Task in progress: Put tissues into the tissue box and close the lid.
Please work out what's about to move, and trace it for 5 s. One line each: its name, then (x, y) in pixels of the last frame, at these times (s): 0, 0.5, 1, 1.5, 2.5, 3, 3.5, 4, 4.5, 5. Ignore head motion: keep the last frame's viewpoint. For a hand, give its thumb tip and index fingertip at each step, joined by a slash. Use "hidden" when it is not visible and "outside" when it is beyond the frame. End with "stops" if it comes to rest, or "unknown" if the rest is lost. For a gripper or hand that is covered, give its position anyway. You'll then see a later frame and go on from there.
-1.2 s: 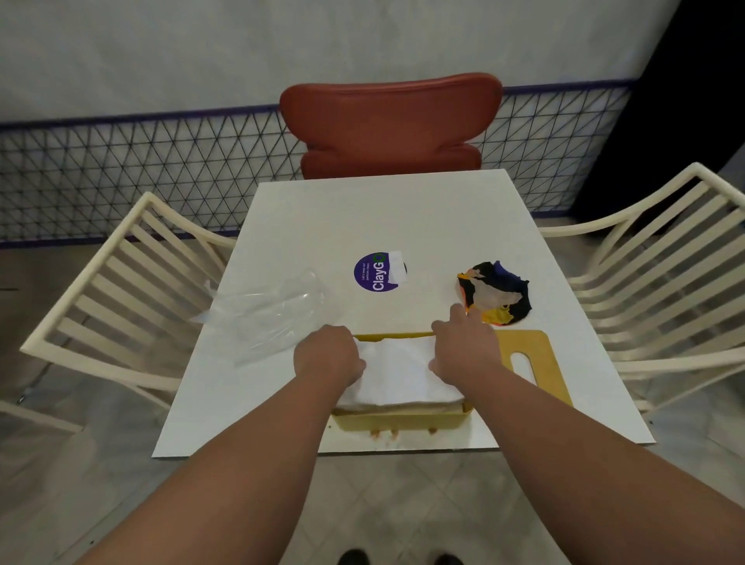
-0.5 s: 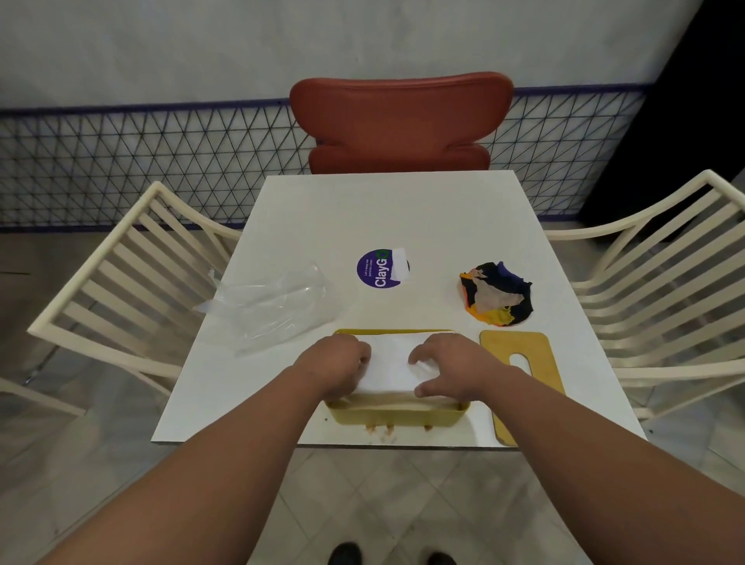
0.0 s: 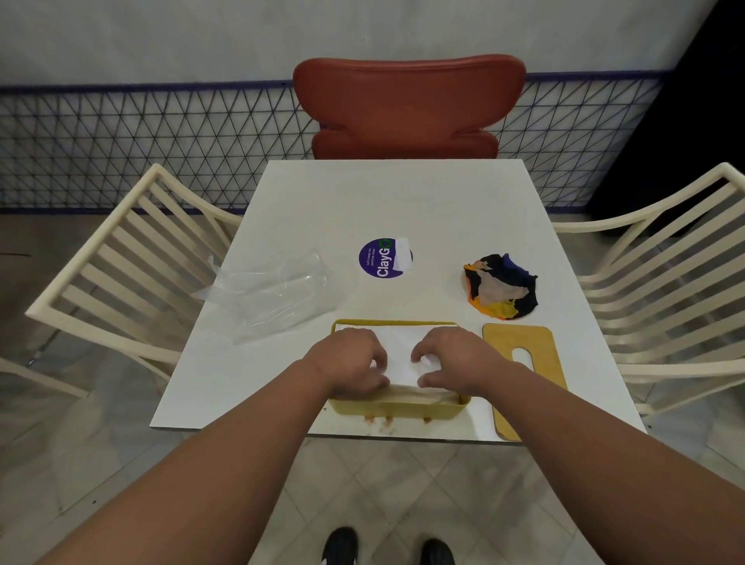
stack of white tissues: (398, 359) (398, 359) (395, 359) (399, 358) (408, 357) (398, 368) (388, 348) (388, 348) (391, 352) (393, 356)
slotted wooden tissue box lid: (527, 366) (527, 366) (527, 366) (527, 366) (534, 355) (435, 312) (398, 345) (397, 349) (397, 352) (399, 357)
left hand: (390, 377)/(385, 368) (384, 368)/(382, 363) (354, 338)/(364, 328) (382, 339)/(387, 334) (389, 352)/(394, 344) (370, 351)/(366, 334) (306, 332)/(321, 322) (389, 340)/(386, 331) (388, 345)/(378, 342) (390, 349)/(380, 347)
right hand: (413, 378)/(407, 354) (419, 356)/(416, 354) (422, 346)/(429, 340) (434, 348)/(434, 338) (495, 372)/(521, 365) (440, 367)/(428, 327) (406, 391)/(396, 351) (405, 394)/(395, 356) (404, 393)/(392, 357) (399, 392)/(393, 357)

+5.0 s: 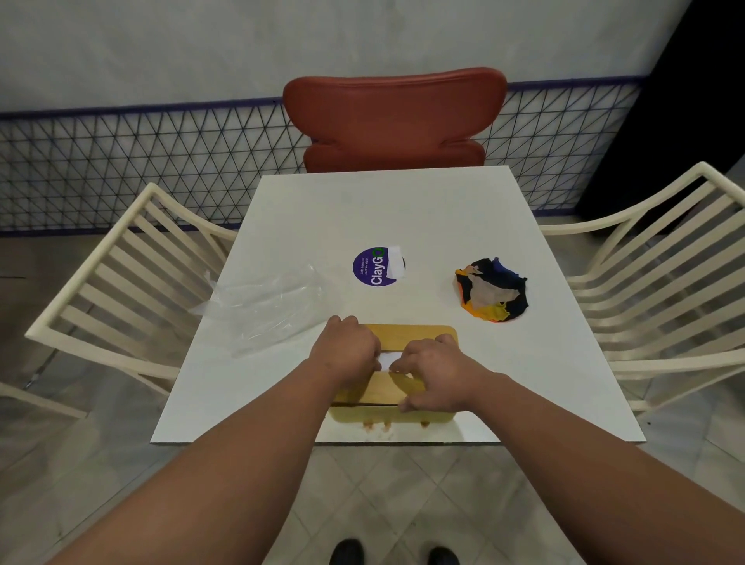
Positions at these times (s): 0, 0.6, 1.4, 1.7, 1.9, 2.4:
left hand: (385, 355)/(376, 353) (379, 357)/(378, 361) (376, 354)/(380, 352) (377, 361)/(378, 350) (366, 357)/(361, 359) (365, 352)/(362, 354)
right hand: (394, 397)/(388, 363) (405, 358)/(402, 351) (410, 401)/(407, 332) (409, 357)/(405, 346) (414, 352)/(408, 346) (414, 351)/(411, 348)

